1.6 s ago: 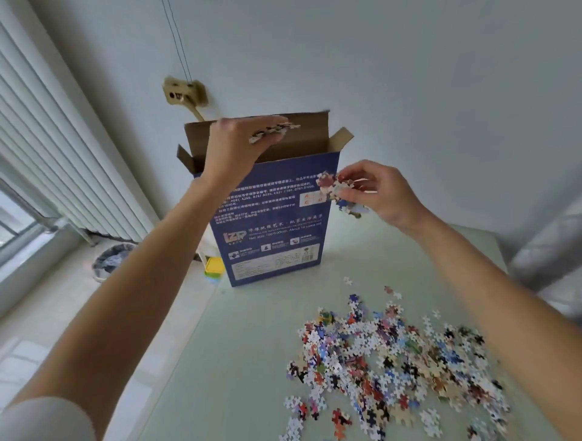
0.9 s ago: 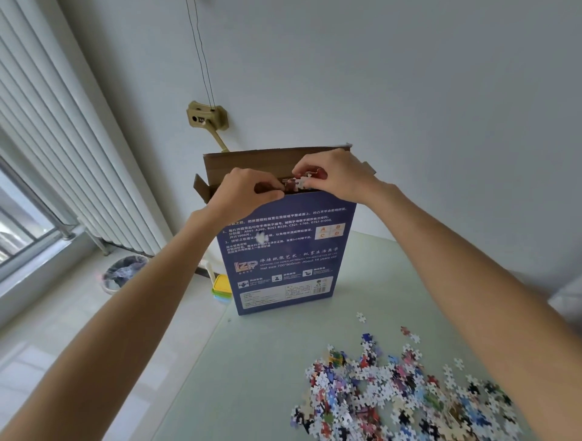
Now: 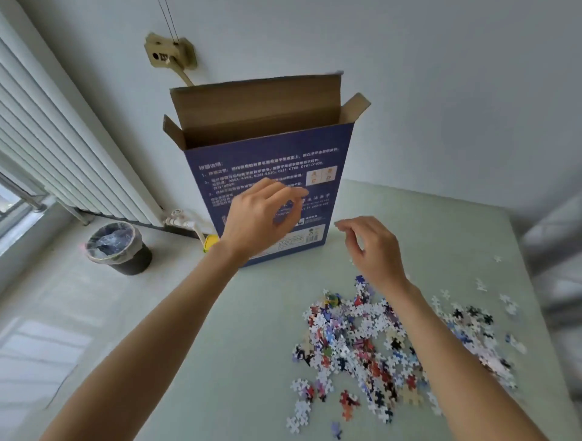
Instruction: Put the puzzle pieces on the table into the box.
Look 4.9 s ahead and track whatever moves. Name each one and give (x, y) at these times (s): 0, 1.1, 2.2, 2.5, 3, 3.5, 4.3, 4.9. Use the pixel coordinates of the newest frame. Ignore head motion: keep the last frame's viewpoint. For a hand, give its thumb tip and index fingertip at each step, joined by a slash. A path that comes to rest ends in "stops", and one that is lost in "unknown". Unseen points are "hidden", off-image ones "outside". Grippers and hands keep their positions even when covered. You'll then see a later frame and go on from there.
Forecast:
handful of puzzle pieces: hidden (318, 338) (301, 296) (280, 163) (254, 96) (260, 125) hidden hidden
handful of puzzle pieces: hidden (339, 340) (364, 306) (369, 224) (333, 81) (298, 97) hidden hidden
left hand: (299, 199)/(304, 191) (321, 342)/(320, 318) (309, 301)/(306, 289) (291, 170)/(290, 151) (260, 103)/(254, 91) (266, 127)/(263, 113) (264, 132)/(268, 123) (279, 263)/(276, 248)
right hand: (346, 229)/(339, 222) (337, 349)/(342, 327) (357, 312)/(360, 294) (354, 231)/(356, 219) (320, 86)/(323, 74) (289, 106)/(289, 86) (280, 112)/(272, 117) (350, 259)/(340, 248)

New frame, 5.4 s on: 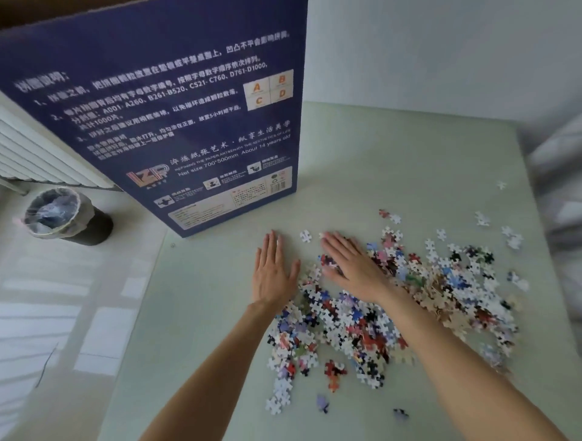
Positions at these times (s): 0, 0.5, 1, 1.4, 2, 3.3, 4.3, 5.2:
blue cardboard puzzle box: (195, 114) (195, 114) (195, 114) (195, 114) (195, 114) (195, 114) (362, 91) (422, 123)
pile of puzzle pieces: (368, 314) (368, 314) (375, 308) (362, 329) (357, 345) stops
left hand: (299, 257)/(277, 230) (368, 267)/(368, 251) (403, 232)/(391, 206) (389, 259)/(385, 251) (412, 248)/(404, 225) (309, 282)/(310, 268) (276, 144)/(262, 137) (348, 188)/(320, 141)
right hand: (323, 266)/(323, 235) (450, 267)/(441, 260) (488, 226)/(499, 210) (403, 300)/(392, 271) (482, 202)/(492, 183) (371, 295)/(362, 275) (433, 155)/(456, 116) (467, 199)/(498, 168)

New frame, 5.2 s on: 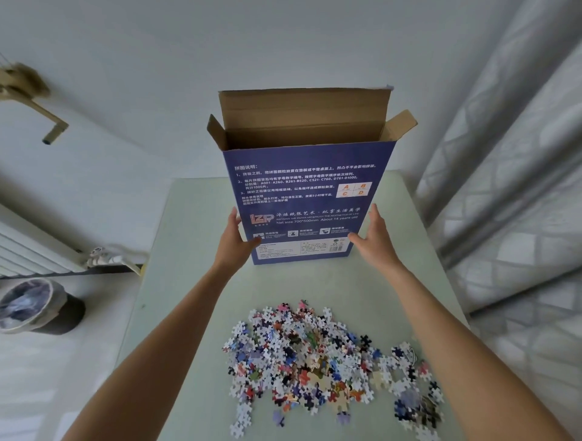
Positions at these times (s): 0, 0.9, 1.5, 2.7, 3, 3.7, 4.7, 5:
handful of puzzle pieces: hidden hidden (281, 349) (282, 342) (274, 337) (290, 109) hidden hidden
handful of puzzle pieces: hidden hidden (330, 337) (310, 338) (326, 325) (360, 126) hidden hidden
left hand: (264, 234)/(241, 207) (310, 395)/(282, 334) (289, 363)/(282, 332) (288, 347)/(281, 325) (284, 340)/(277, 318) (292, 111)/(302, 87) (272, 134)/(280, 128) (284, 209)/(284, 197)
right hand: (340, 229)/(355, 207) (326, 391)/(337, 330) (327, 346)/(330, 323) (313, 350)/(313, 324) (327, 328)/(324, 312) (349, 135)/(352, 108) (319, 116)/(311, 113) (325, 216)/(321, 207)

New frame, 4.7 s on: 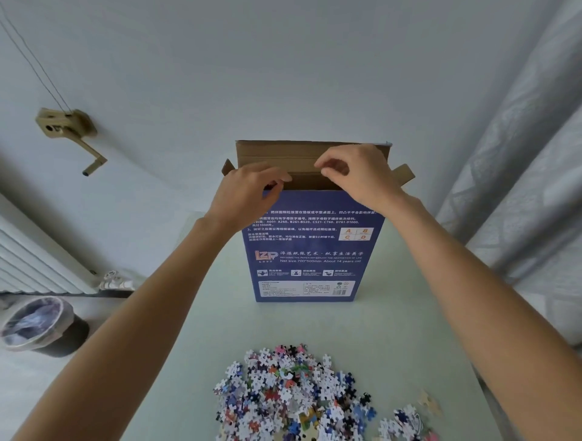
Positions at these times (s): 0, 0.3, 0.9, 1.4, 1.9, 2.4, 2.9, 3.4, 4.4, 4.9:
handful of puzzle pieces: hidden hidden hidden (291, 370) (295, 371) (286, 363) (285, 227) (292, 172) hidden hidden
handful of puzzle pieces: hidden hidden hidden (314, 376) (333, 370) (331, 366) (351, 280) (358, 162) hidden hidden
left hand: (279, 180)/(287, 175) (283, 249)/(284, 238) (293, 412)/(287, 348) (301, 394)/(295, 350) (298, 382)/(297, 356) (290, 367)/(289, 353) (292, 228)/(295, 210) (291, 177)/(279, 181) (284, 188)/(289, 183) (285, 313)/(286, 293)
right hand: (323, 167)/(316, 163) (323, 259)/(320, 250) (287, 406)/(291, 345) (311, 379)/(313, 361) (327, 375)/(332, 361) (332, 372)/(331, 359) (343, 292)/(345, 273) (351, 169)/(357, 149) (316, 164)/(314, 162) (326, 345)/(322, 332)

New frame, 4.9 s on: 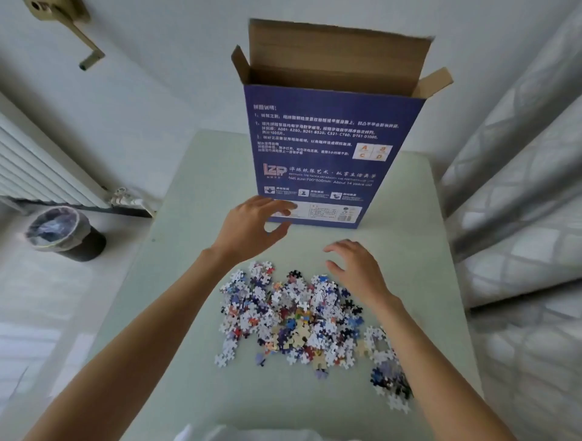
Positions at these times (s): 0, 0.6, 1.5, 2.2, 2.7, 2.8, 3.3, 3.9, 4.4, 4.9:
handful of puzzle pieces: hidden hidden (273, 311) (281, 249) (321, 42) (320, 55) hidden hidden hidden hidden
handful of puzzle pieces: hidden hidden (305, 310) (342, 270) (387, 117) (389, 88) (353, 67) hidden hidden hidden
left hand: (290, 221)/(292, 203) (294, 350)/(285, 298) (277, 314)/(277, 303) (291, 256)/(294, 243) (335, 42)/(338, 26) (333, 60)/(338, 44) (319, 82)/(319, 83) (312, 83)/(317, 71) (281, 239)/(282, 223) (295, 320)/(280, 274)
right hand: (326, 258)/(324, 247) (295, 332)/(319, 304) (306, 312)/(304, 304) (330, 274)/(328, 263) (381, 110)/(392, 88) (384, 80)/(397, 58) (346, 62)/(340, 56) (365, 74)/(351, 62) (356, 263)/(363, 244) (294, 315)/(308, 277)

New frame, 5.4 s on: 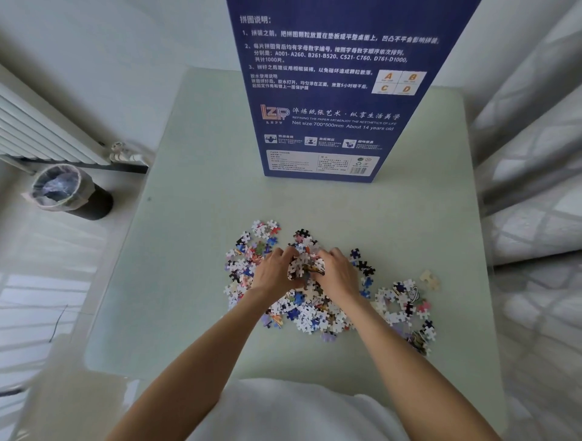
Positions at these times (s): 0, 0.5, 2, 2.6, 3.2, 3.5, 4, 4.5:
handful of puzzle pieces: (295, 267) (290, 272) outside outside hidden hidden hidden hidden
handful of puzzle pieces: (315, 266) (339, 259) outside hidden hidden hidden hidden hidden
left hand: (305, 281)/(296, 250) (304, 287)/(289, 249) outside outside (302, 88)/(302, 84) (279, 237)/(279, 206) (285, 316)/(287, 261) (284, 285)/(283, 261)
right hand: (312, 271)/(316, 249) (335, 265)/(334, 251) outside outside (346, 126)/(339, 115) (328, 272)/(331, 255) (305, 305)/(320, 259) (303, 288)/(310, 272)

